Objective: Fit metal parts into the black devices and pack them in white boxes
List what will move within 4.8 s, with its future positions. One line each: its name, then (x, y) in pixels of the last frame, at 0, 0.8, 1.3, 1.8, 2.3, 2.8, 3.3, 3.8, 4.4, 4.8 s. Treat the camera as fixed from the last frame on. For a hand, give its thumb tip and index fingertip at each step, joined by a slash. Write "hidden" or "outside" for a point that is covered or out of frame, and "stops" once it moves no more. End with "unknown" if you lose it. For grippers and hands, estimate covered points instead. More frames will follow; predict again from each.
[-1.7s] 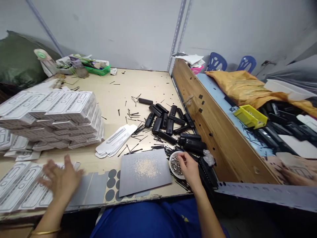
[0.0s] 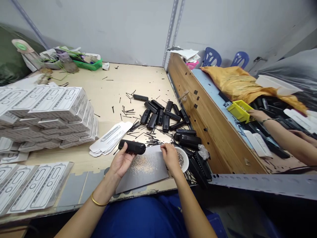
black plastic device: (132, 147) (126, 149) (130, 148) (134, 149) (134, 150) (134, 151) (158, 146) (141, 133) stops
white printed box: (111, 138) (111, 138) (111, 138) (111, 138) (111, 138) (111, 138) (111, 138) (114, 142) (114, 145) (130, 163)
stack of flat white box blanks: (111, 139) (111, 139) (111, 139) (111, 139) (111, 139) (111, 139) (111, 139) (111, 145) (111, 150) (103, 150)
left hand: (127, 144)/(130, 140) (122, 145)/(125, 141) (125, 145)/(128, 141) (128, 146)/(132, 143) (128, 146)/(133, 142) (130, 147)/(134, 144) (162, 148)/(160, 142) (122, 140)/(113, 132) (118, 140)/(118, 134) (136, 147)/(136, 137)
right hand: (162, 148)/(160, 149) (153, 141)/(151, 142) (156, 138)/(154, 138) (149, 150)/(148, 150) (151, 153)/(150, 154) (150, 155)/(148, 155) (173, 148)/(172, 146) (128, 138)/(129, 135) (128, 134)/(129, 134) (143, 136)/(144, 134)

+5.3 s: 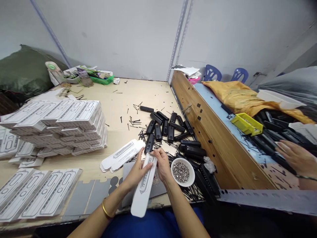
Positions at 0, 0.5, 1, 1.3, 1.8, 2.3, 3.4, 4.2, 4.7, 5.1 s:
black plastic device: (150, 143) (150, 143) (150, 143) (148, 145) (154, 135) (139, 152) hidden hidden hidden hidden
white printed box: (145, 182) (142, 183) (145, 173) (130, 161) (132, 159) (137, 156) (153, 159) (119, 178) (78, 187) (78, 187)
left hand: (153, 162)/(143, 149) (152, 164)/(141, 148) (144, 172)/(140, 153) (136, 163)/(127, 151) (138, 164)/(131, 152) (145, 158)/(137, 144) (156, 161)/(153, 151) (137, 168)/(130, 159) (139, 149)/(137, 140) (167, 133)/(157, 124)
right hand: (155, 149)/(155, 154) (153, 152)/(153, 150) (155, 159)/(154, 159) (146, 149)/(143, 149) (151, 143)/(153, 135) (158, 146)/(159, 148) (153, 148)/(156, 143) (159, 161)/(156, 153) (180, 171)/(178, 173) (180, 168)/(179, 168)

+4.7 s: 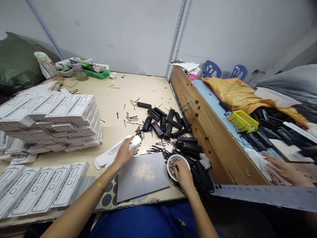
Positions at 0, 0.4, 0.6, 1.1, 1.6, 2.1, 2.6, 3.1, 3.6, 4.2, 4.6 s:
black plastic device: (157, 130) (157, 124) (153, 131) (146, 154) (148, 153) (157, 153) (163, 142) stops
white printed box: (117, 151) (119, 149) (119, 149) (119, 149) (119, 149) (119, 149) (123, 148) (127, 165) (133, 171) (144, 176) (144, 178)
stack of flat white box blanks: (117, 153) (119, 151) (119, 151) (119, 151) (119, 151) (119, 151) (121, 152) (123, 169) stops
left hand: (136, 145)/(133, 137) (165, 130)/(154, 120) (156, 135)/(152, 127) (145, 149)/(147, 148) (158, 156)/(154, 148) (151, 151)/(148, 141) (125, 149)/(121, 144) (130, 156)/(126, 151) (141, 152)/(142, 147) (152, 155)/(150, 146) (151, 156)/(140, 142)
right hand: (176, 167)/(174, 169) (176, 164)/(175, 165) (174, 164)/(174, 163) (159, 162)/(157, 162) (171, 162)/(168, 161) (168, 145)/(166, 147) (132, 148)/(134, 141) (138, 148)/(139, 147) (146, 144)/(148, 142) (153, 145)/(152, 153) (153, 145)/(152, 149)

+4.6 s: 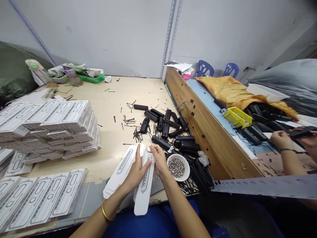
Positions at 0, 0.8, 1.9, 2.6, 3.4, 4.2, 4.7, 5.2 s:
black plastic device: (162, 143) (161, 128) (152, 152) hidden hidden hidden hidden hidden
black plastic device: (166, 130) (166, 130) (166, 130) (166, 130) (166, 130) (158, 138) (147, 158) (145, 155)
white printed box: (144, 180) (139, 166) (150, 158) (147, 160) (68, 190) (68, 190) hidden hidden
left hand: (150, 158)/(138, 144) (149, 162)/(140, 152) (156, 161)/(148, 143) (156, 164)/(147, 145) unknown
right hand: (151, 147)/(150, 151) (160, 138)/(160, 128) (156, 144)/(156, 146) (154, 156)/(151, 153) (176, 166)/(175, 167) (174, 159)/(174, 160) (162, 163)/(161, 164) (162, 165)/(161, 166)

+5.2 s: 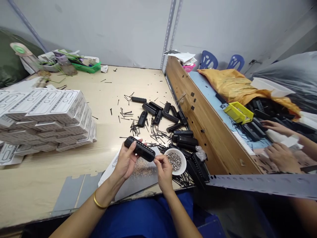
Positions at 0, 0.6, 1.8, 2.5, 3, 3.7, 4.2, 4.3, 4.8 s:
black plastic device: (140, 149) (150, 163) (143, 171) (143, 171) (143, 171) (151, 157) (156, 149) (161, 140) (128, 149)
white printed box: (112, 167) (112, 167) (128, 178) (128, 178) (127, 179) (144, 176) (129, 158) (131, 157) (125, 155)
left hand: (137, 144)/(135, 139) (149, 150)/(146, 142) (137, 152)/(136, 143) (142, 155)/(132, 142) (142, 157)/(133, 141) (146, 176)/(151, 156) (136, 160)/(131, 145) (137, 162)/(134, 145) (133, 156)/(125, 143)
right hand: (158, 159)/(156, 160) (152, 142)/(151, 144) (143, 146)/(141, 154) (143, 147)/(145, 151) (138, 145)/(141, 146) (149, 144)/(148, 148) (152, 151)/(154, 147) (158, 136)/(165, 133) (148, 133)/(148, 132)

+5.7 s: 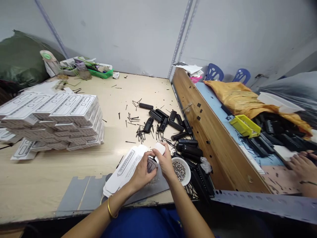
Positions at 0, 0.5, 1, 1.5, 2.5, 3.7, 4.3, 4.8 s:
black plastic device: (148, 125) (148, 125) (148, 125) (142, 128) (144, 156) (157, 167) (147, 172) hidden
white printed box: (152, 163) (149, 162) (75, 166) (58, 173) stops
white printed box: (125, 168) (125, 168) (125, 168) (125, 168) (125, 168) (125, 168) (126, 169) (136, 183)
stack of flat white box blanks: (125, 170) (125, 170) (125, 170) (125, 170) (125, 170) (125, 170) (126, 175) (117, 177)
left hand: (155, 167)/(153, 154) (157, 166)/(151, 148) (86, 160)/(77, 155) (152, 130)/(149, 123) (138, 150)/(141, 149) (161, 164)/(158, 158) (135, 163)/(134, 154) (146, 161)/(144, 149)
right hand: (155, 150)/(157, 147) (153, 161)/(150, 158) (176, 162)/(175, 165) (177, 167)/(176, 169) (161, 163)/(160, 163) (175, 158)/(174, 157) (142, 150)/(143, 152) (147, 151)/(146, 153)

